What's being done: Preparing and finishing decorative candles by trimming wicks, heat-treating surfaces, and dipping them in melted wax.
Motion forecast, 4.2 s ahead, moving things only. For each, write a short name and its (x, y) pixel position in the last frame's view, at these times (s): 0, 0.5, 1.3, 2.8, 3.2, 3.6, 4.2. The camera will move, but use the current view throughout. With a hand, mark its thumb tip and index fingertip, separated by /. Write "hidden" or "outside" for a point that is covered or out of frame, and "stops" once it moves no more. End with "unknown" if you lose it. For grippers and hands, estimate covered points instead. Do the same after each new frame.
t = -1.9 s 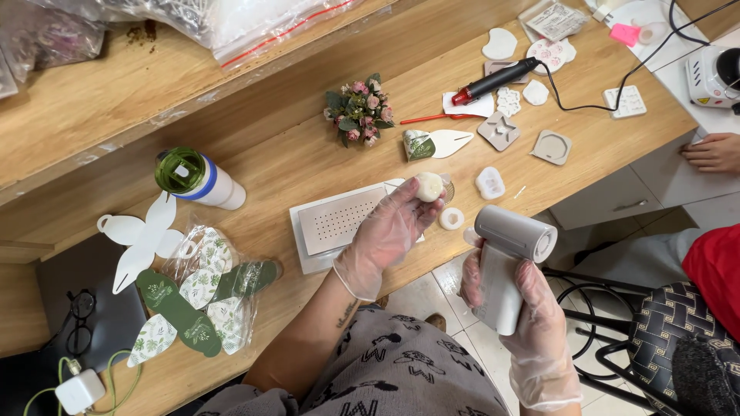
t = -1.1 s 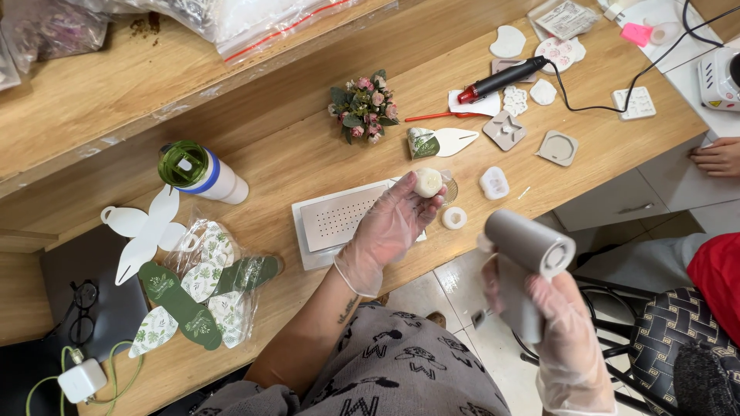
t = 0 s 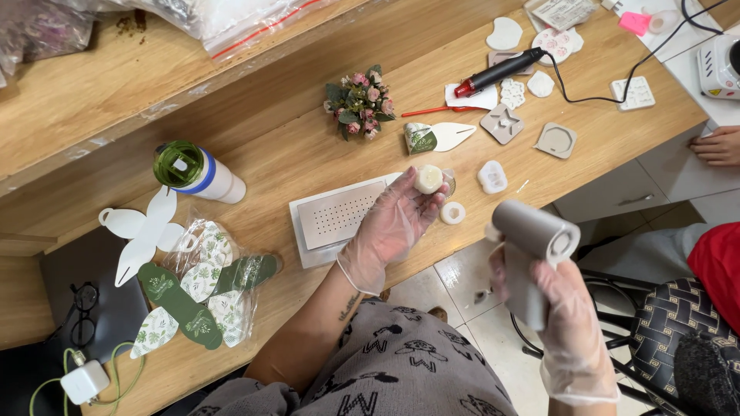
small cream-white candle: (429, 179) (428, 178) (431, 181) (438, 182) (440, 180) (438, 176) (427, 162)
gray handheld blower fan: (531, 250) (532, 246) (494, 267) (544, 238) (512, 245) (515, 236) (516, 223)
left hand: (411, 172)/(438, 175) (412, 171)/(438, 174) (416, 176)/(439, 175) (421, 178)/(445, 180) (424, 175)/(450, 177) (422, 171)/(448, 173) (411, 158)/(433, 157)
right hand: (528, 274)/(501, 229) (528, 268)/(504, 220) (500, 297)/(469, 248) (515, 251)/(541, 221) (489, 258)/(513, 227) (487, 251)/(511, 219) (497, 240)/(515, 205)

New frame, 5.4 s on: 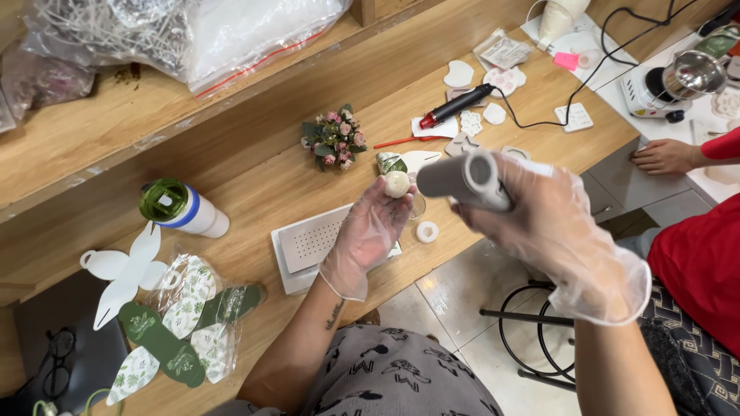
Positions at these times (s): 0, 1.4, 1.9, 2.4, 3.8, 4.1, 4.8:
small cream-white candle: (397, 184) (405, 191) (404, 191) (408, 195) stops
gray handheld blower fan: (465, 183) (482, 211) (483, 212) (477, 224) stops
left hand: (379, 182)/(402, 177) (390, 189)/(414, 188) (386, 187)/(414, 189) stops
right hand: (469, 216)/(463, 160) (458, 242)/(475, 206) (461, 238)/(480, 206) (456, 238)/(475, 229) stops

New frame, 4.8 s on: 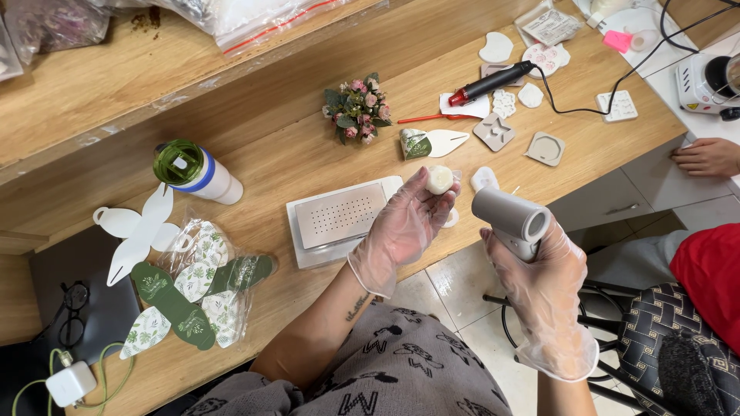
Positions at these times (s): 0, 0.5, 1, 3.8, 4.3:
small cream-white candle: (439, 179) (440, 179) (440, 179) (439, 191) (455, 200)
gray handheld blower fan: (511, 220) (512, 220) (511, 219) hidden (559, 259)
left hand: (422, 166)/(448, 178) (422, 166)/(448, 178) (424, 165)/(449, 179) (424, 177)/(444, 187) (441, 189)/(461, 194)

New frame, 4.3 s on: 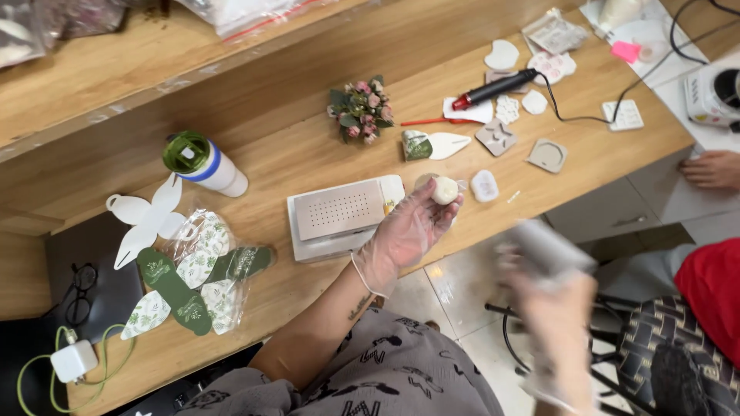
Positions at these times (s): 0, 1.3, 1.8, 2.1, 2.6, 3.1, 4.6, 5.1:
gray handheld blower fan: (548, 254) (478, 241) (476, 239) (478, 236) stops
right hand: (509, 267)/(534, 236) (461, 254)/(469, 250) (461, 250)/(468, 244) (461, 247)/(469, 238) stops

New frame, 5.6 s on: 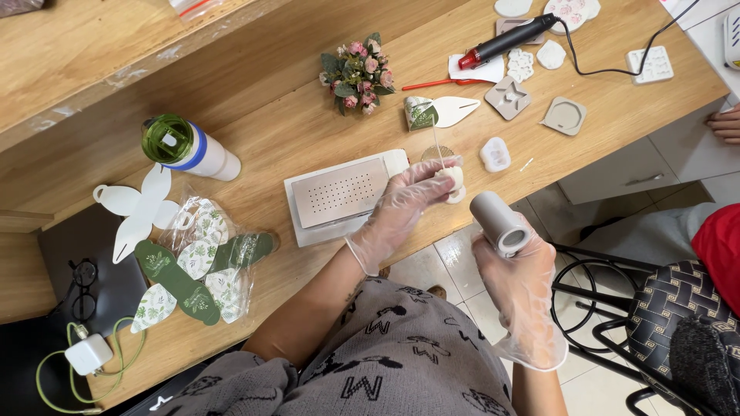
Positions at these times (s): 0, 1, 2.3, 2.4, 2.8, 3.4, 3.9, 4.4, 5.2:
small cream-white candle: (451, 178) (437, 172) (444, 170) (443, 169) (432, 169) (405, 173) (529, 211) (684, 308) (476, 196)
gray handheld blower fan: (499, 224) (482, 227) (483, 223) (483, 223) (480, 223) (469, 206) (598, 286) (718, 401) (554, 246)
left hand: (452, 177)/(454, 161) (425, 157)/(439, 168) (428, 154)/(443, 172) (427, 153)/(443, 172) (415, 155)/(432, 170) (392, 169)/(408, 165) (512, 210)/(538, 208) (686, 287)/(700, 307) (449, 182)/(493, 188)
right hand: (480, 238)/(485, 230) (464, 238)/(470, 228) (466, 237)/(474, 233) (466, 237)/(474, 233) (461, 233)/(468, 228) (444, 228)/(455, 216) (569, 302)/(569, 275) (666, 388)/(688, 368) (537, 270)/(534, 241)

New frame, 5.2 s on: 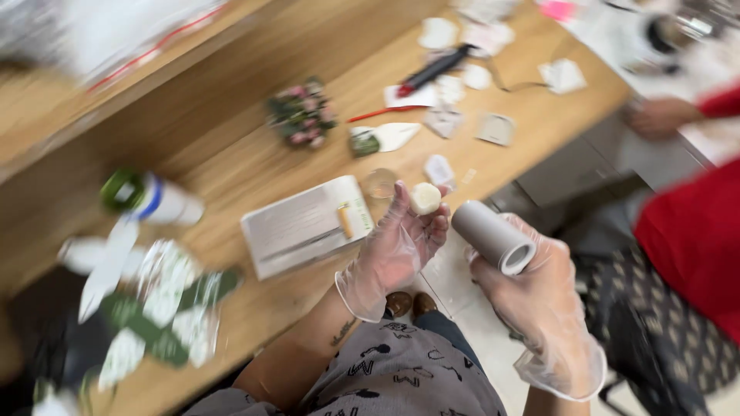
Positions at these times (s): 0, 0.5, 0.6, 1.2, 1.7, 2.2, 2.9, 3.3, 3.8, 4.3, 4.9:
small cream-white candle: (424, 199) (199, 297) (168, 333) (137, 385) (152, 387) (173, 321) (231, 275) (238, 319) (258, 385) (247, 402) (248, 396)
gray handheld blower fan: (493, 238) (269, 260) (254, 289) (232, 333) (220, 332) (250, 285) (298, 316) (296, 371) outside outside outside
left hand: (397, 186)/(442, 191) (166, 313)/(197, 275) (138, 353)/(165, 308) (112, 405)/(134, 359) (124, 404)/(151, 357) (147, 338)/(175, 296) (213, 286)/(243, 263) (215, 318)/(257, 309) (236, 385)/(261, 369) (220, 408)/(253, 381) (227, 401)/(253, 379)
right hand: (479, 261)/(476, 235) (275, 298)/(265, 264) (263, 321)/(247, 284) (242, 356)/(229, 334) (226, 353)/(210, 331) (251, 311)/(249, 288) (284, 342)/(291, 318) (277, 398)/(284, 360) outside outside outside

